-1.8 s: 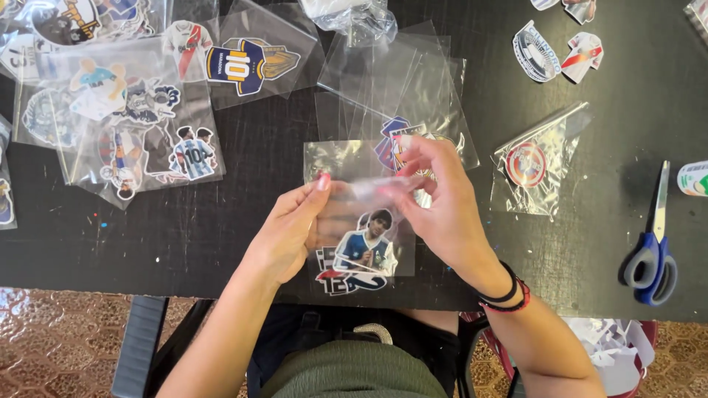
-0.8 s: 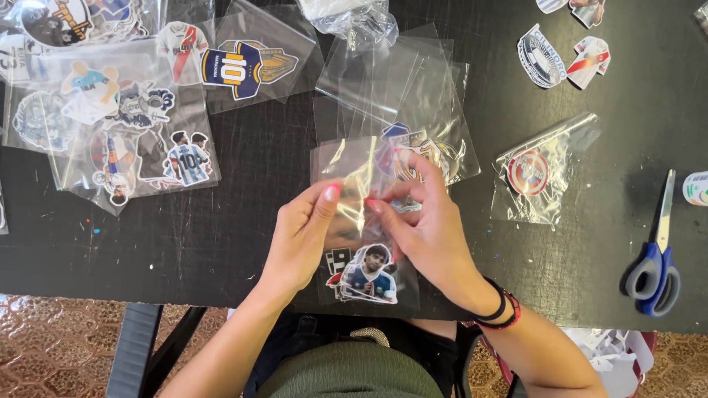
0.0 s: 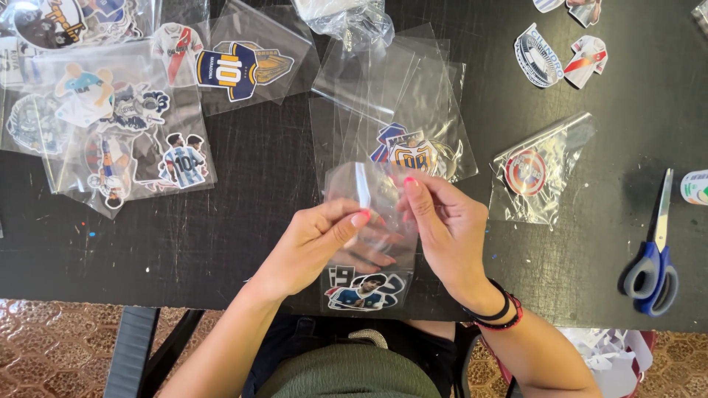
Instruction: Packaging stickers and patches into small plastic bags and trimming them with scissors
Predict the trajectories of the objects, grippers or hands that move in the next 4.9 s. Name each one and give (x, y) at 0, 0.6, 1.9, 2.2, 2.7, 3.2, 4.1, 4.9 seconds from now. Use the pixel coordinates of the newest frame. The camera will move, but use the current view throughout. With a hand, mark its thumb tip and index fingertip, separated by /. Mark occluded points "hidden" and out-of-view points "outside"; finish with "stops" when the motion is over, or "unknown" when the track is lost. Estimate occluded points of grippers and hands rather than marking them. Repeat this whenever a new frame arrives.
clear bag with Maradona portrait stickers: (368, 249) (344, 237) (367, 262) (370, 267) (369, 270) (379, 278) (376, 290) (379, 305)
blue and grey scissors: (656, 256) (652, 257) (501, 307) (483, 304) (479, 297) (477, 301) (466, 292) (465, 289)
left hand: (362, 218)/(385, 225) (336, 208)/(357, 212) (355, 257)/(382, 196) (357, 267)/(384, 274) (355, 261)/(384, 197) (362, 268)/(389, 197) (372, 283)/(392, 196) (381, 287)/(409, 214)
right hand: (412, 183)/(400, 177) (641, 287)/(665, 289) (508, 358)/(536, 341) (490, 358)/(528, 333) (507, 326)/(511, 344) (504, 317)/(513, 328) (491, 307)/(493, 311) (489, 302)/(500, 305)

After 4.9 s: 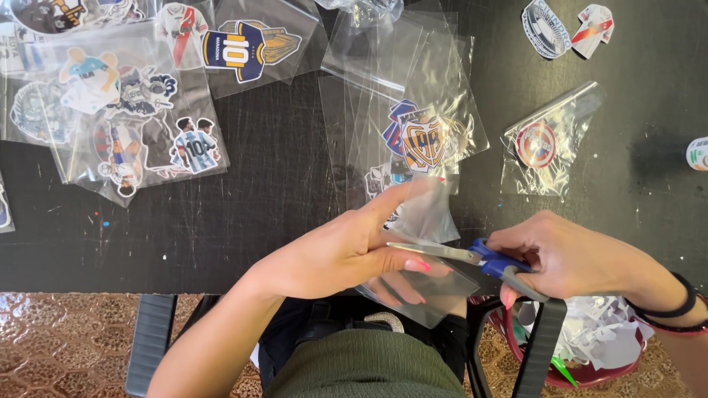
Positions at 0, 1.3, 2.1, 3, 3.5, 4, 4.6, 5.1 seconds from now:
clear bag with Maradona portrait stickers: (409, 276) (336, 233) (327, 222) (153, 124) stops
blue and grey scissors: (487, 260) (607, 213) (654, 232) stops
clear plastic offcut: hidden (599, 107) (531, 238) (539, 214) (616, 320) hidden hidden hidden
clear bag with orange striped shield sticker: (423, 144) (423, 144) (423, 144) (432, 168) (438, 185) (425, 226) (408, 250) (408, 250)
empty clear plastic piece with adhesive strip: (367, 57) (367, 57) (367, 57) (367, 57) (367, 57) (367, 57) (413, 44) (487, 9)
left hand: (415, 255)/(435, 184) (328, 178)/(330, 133) (319, 190)/(296, 152) (398, 207)/(399, 175) (427, 212)/(428, 181) (413, 249)/(415, 227) (365, 158)/(345, 118) (350, 32)/outside
right hand: (510, 273)/(521, 274) (600, 245)/(598, 224) (509, 228)/(515, 192) (582, 172)/(609, 166) (608, 305)/(641, 316) (648, 181)/(623, 178) (434, 54)/(447, 27) (509, 35)/(508, 26)

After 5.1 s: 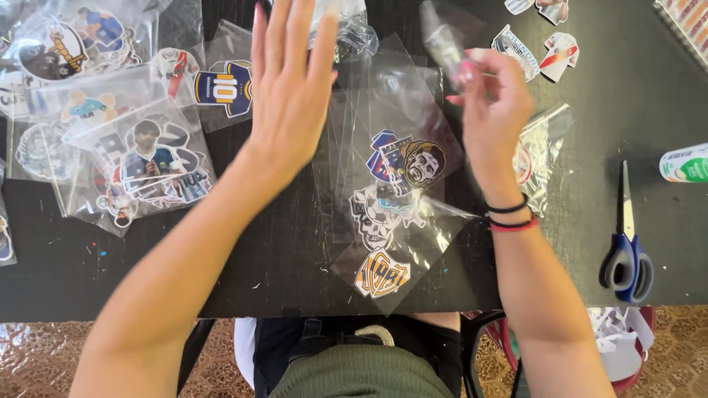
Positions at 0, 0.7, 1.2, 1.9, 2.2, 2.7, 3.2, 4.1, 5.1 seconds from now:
clear bag with yellow-hatted face sticker: (421, 164) (421, 164) (414, 161) (349, 174) (293, 163) (276, 127) (293, 122) (306, 53) hidden
clear bag with blue Martin footballer sticker: (387, 157) (387, 157) (387, 157) (387, 157) (400, 149) (406, 173) (372, 153) (431, 142) (447, 157)
left hand: (325, 65)/(327, 17) (369, 33)/(349, 11) (370, 138)/(359, 105) (331, 109)/(343, 84) (248, 58)/(301, 73) (191, 34)/(231, 33) (293, 79)/(323, 92) outside (400, 99)/(420, 86)
right hand: (469, 65)/(467, 57) (391, 37)/(401, 6) (410, 131)/(438, 91) (422, 106)/(451, 53) (398, 109)/(427, 50) (422, 130)/(440, 73) (376, 94)/(393, 53) (441, 98)/(471, 75) (420, 96)/(494, 5)

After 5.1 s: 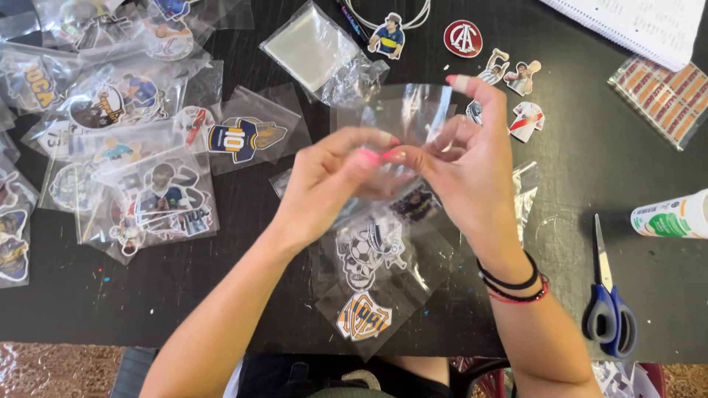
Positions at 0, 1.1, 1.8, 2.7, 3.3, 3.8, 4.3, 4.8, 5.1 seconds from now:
clear bag with blue Martin footballer sticker: (413, 202) (387, 178) (412, 169) (388, 150) (383, 156) (331, 207) (333, 212) (373, 234) (360, 228)
left hand: (371, 154)/(392, 144) (391, 191)/(391, 168) (401, 222)/(413, 198) (382, 176)/(391, 166) (369, 166)/(374, 159) (320, 217)/(323, 202) (318, 233)/(326, 219) (392, 210)/(405, 198) (374, 183)/(380, 176)
right hand: (389, 152)/(449, 86) (427, 111)/(457, 82) (525, 109)/(569, 91) (478, 86)/(469, 73) (447, 109)/(469, 65) (413, 197)/(411, 174) (429, 173)/(423, 170) (406, 172)/(397, 125) (420, 173)/(431, 123)

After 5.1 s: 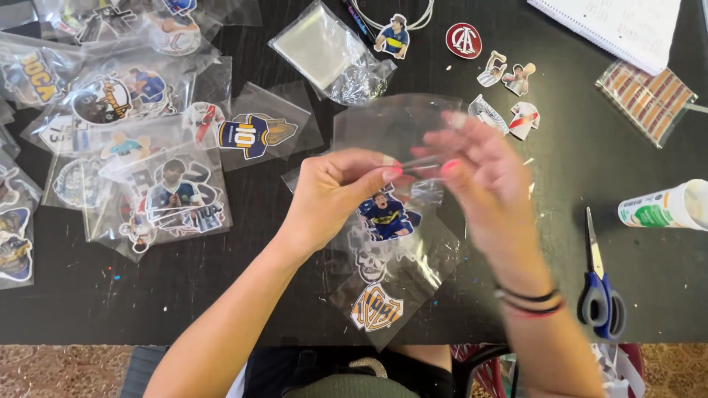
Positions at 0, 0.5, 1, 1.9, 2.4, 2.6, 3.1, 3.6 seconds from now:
left hand: (394, 172)/(398, 166) (368, 151)/(385, 150) (359, 160)/(363, 156) (373, 164)/(377, 147) (371, 168)/(377, 161) (377, 166)/(382, 150) (368, 163)/(371, 136) (367, 165)/(370, 135)
right hand: (444, 160)/(449, 114) (419, 148)/(434, 135) (412, 157)/(421, 143) (419, 158)/(421, 168) (418, 162)/(426, 165) (418, 167)/(442, 148) (438, 160)/(472, 122) (443, 152)/(450, 153)

